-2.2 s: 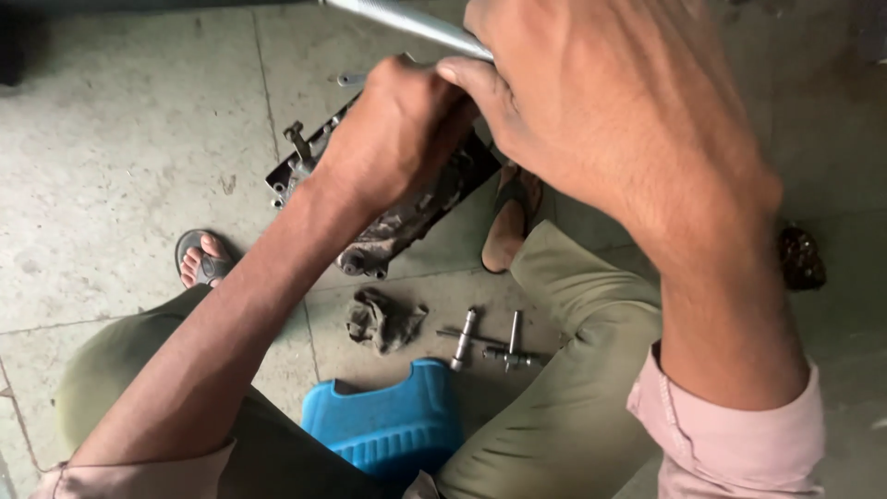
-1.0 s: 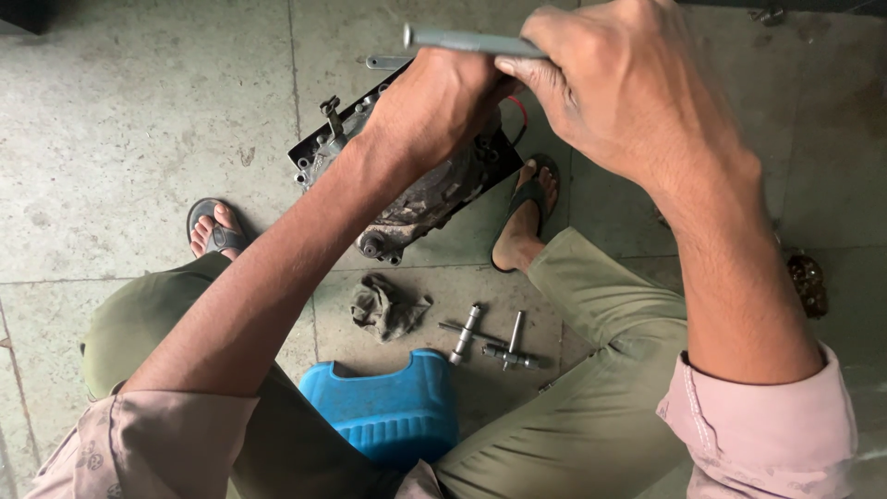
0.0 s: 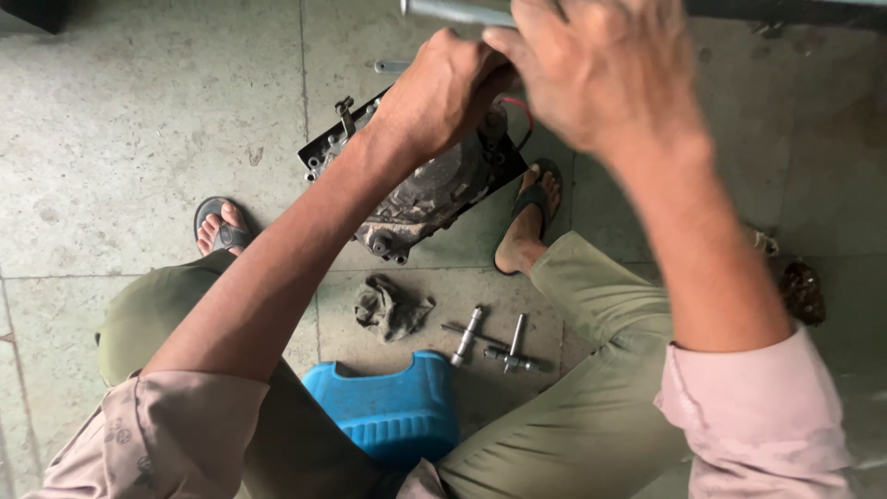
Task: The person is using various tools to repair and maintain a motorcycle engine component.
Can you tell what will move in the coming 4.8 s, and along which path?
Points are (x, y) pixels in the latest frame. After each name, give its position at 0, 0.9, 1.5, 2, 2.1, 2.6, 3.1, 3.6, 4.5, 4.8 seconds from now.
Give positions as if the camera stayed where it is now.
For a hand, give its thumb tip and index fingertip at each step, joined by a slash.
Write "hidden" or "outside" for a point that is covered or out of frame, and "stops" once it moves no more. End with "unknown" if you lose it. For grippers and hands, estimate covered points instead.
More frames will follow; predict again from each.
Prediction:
long steel T-handle socket wrench: (499, 18) (475, 75) (553, 107) (552, 126) (550, 128) (555, 136) (539, 113) (530, 90) (573, 134) (568, 151)
left hand: (499, 84)/(500, 71) (482, 110)/(478, 102) (529, 133)/(525, 122) (531, 146)/(535, 138) (526, 148)/(532, 141) (516, 153)/(522, 145) (533, 141)/(530, 131) (528, 130)/(526, 124) (564, 147)/(573, 120) (560, 148)/(569, 134)
right hand: (484, 47)/(525, 25) (437, 98)/(513, 57) (520, 109)/(544, 104) (537, 141)/(535, 122) (542, 143)/(537, 122) (530, 153)/(531, 134) (513, 131)/(566, 136) (509, 103)/(558, 111) (512, 174)/(534, 178) (510, 182)/(523, 179)

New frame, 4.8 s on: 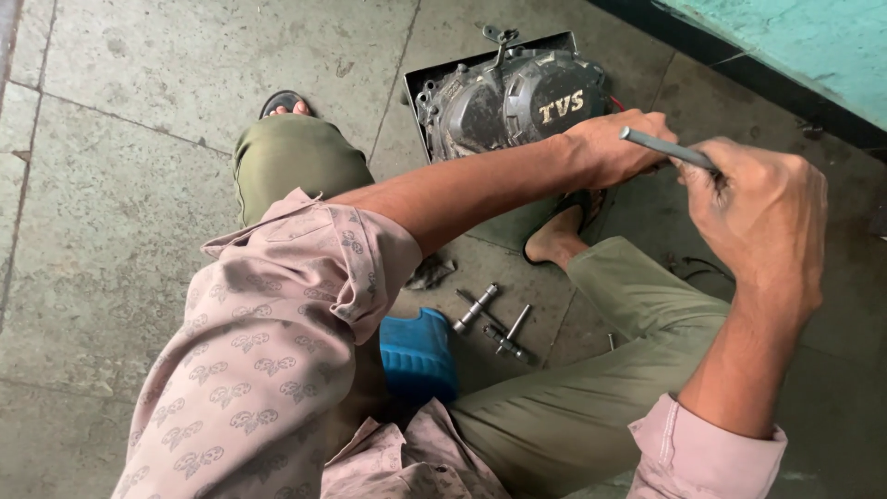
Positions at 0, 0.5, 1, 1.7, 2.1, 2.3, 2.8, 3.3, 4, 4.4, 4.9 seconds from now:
long steel T-handle socket wrench: (690, 157) (696, 143) (711, 119) (719, 83) (701, 136) (692, 128) (692, 145) (682, 152) (671, 139) (644, 142) (651, 143)
left hand: (649, 162)/(659, 153) (647, 160)/(665, 142) (654, 159)/(659, 152) (648, 150)/(654, 141) (642, 151)/(637, 145) (636, 155)/(633, 149) (629, 158)/(633, 155) (621, 155)/(635, 148) (613, 144)/(622, 139) (596, 155)/(607, 150) (592, 156)/(601, 147)
right hand: (686, 154)/(696, 155) (694, 145)/(702, 150) (696, 130)/(711, 144) (727, 95)/(706, 129) (774, 139)/(727, 123) (696, 159)/(710, 146) (685, 153)/(703, 155) (657, 151)/(677, 155) (659, 121)/(683, 136) (655, 155)/(673, 135) (651, 148)/(699, 146)

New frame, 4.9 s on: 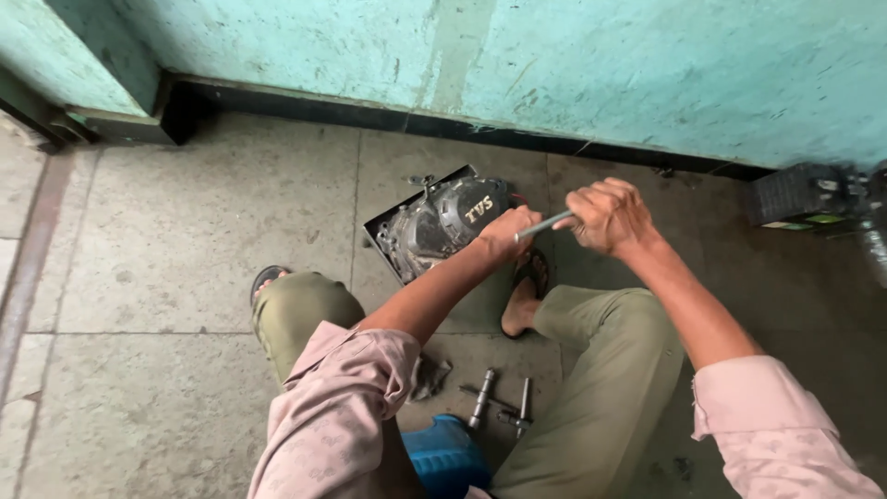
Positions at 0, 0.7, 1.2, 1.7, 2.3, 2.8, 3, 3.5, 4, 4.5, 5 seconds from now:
long steel T-handle socket wrench: (560, 218) (585, 245) (586, 253) (595, 247) (595, 255) (594, 229) (586, 248) (577, 225) (589, 226) (576, 252) (564, 249)
left hand: (529, 238)/(533, 230) (549, 251)/(553, 244) (556, 254)/(560, 249) (557, 252)/(562, 247) (554, 252)/(558, 251) (558, 248)/(559, 241) (558, 252)/(559, 245) (546, 250)/(546, 239) (568, 250)/(571, 240) (556, 268)/(554, 260) (545, 273)/(548, 254)
right hand: (552, 222)/(582, 212) (601, 249)/(584, 239) (604, 253)/(587, 245) (610, 250)/(588, 237) (610, 253)/(588, 242) (598, 242)/(585, 231) (596, 249)/(589, 239) (564, 222)/(599, 232) (577, 232)/(595, 234) (571, 258)/(572, 253) (554, 254)/(568, 251)

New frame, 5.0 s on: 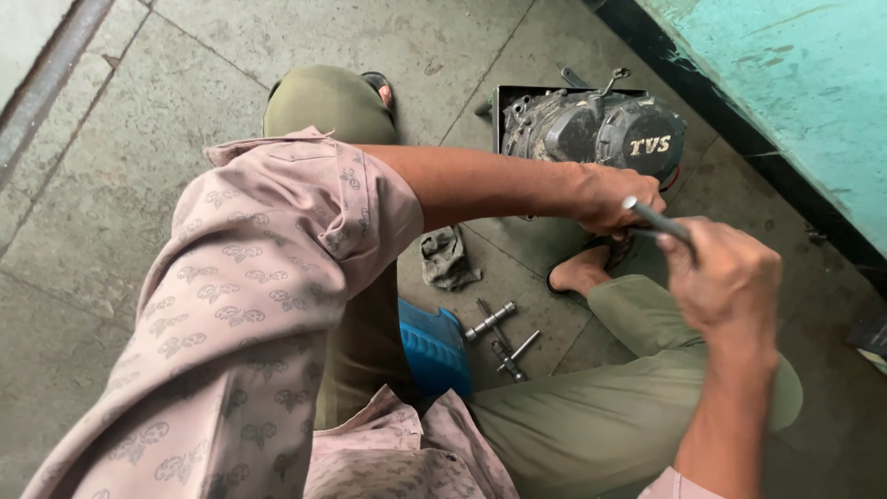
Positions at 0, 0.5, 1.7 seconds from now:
long steel T-handle socket wrench: (668, 227) (697, 230) (612, 191)
left hand: (621, 240)/(640, 222) (631, 226)/(643, 209) (601, 194)/(609, 177)
right hand: (660, 226)/(677, 231) (729, 203)/(719, 228) (610, 195)/(615, 189)

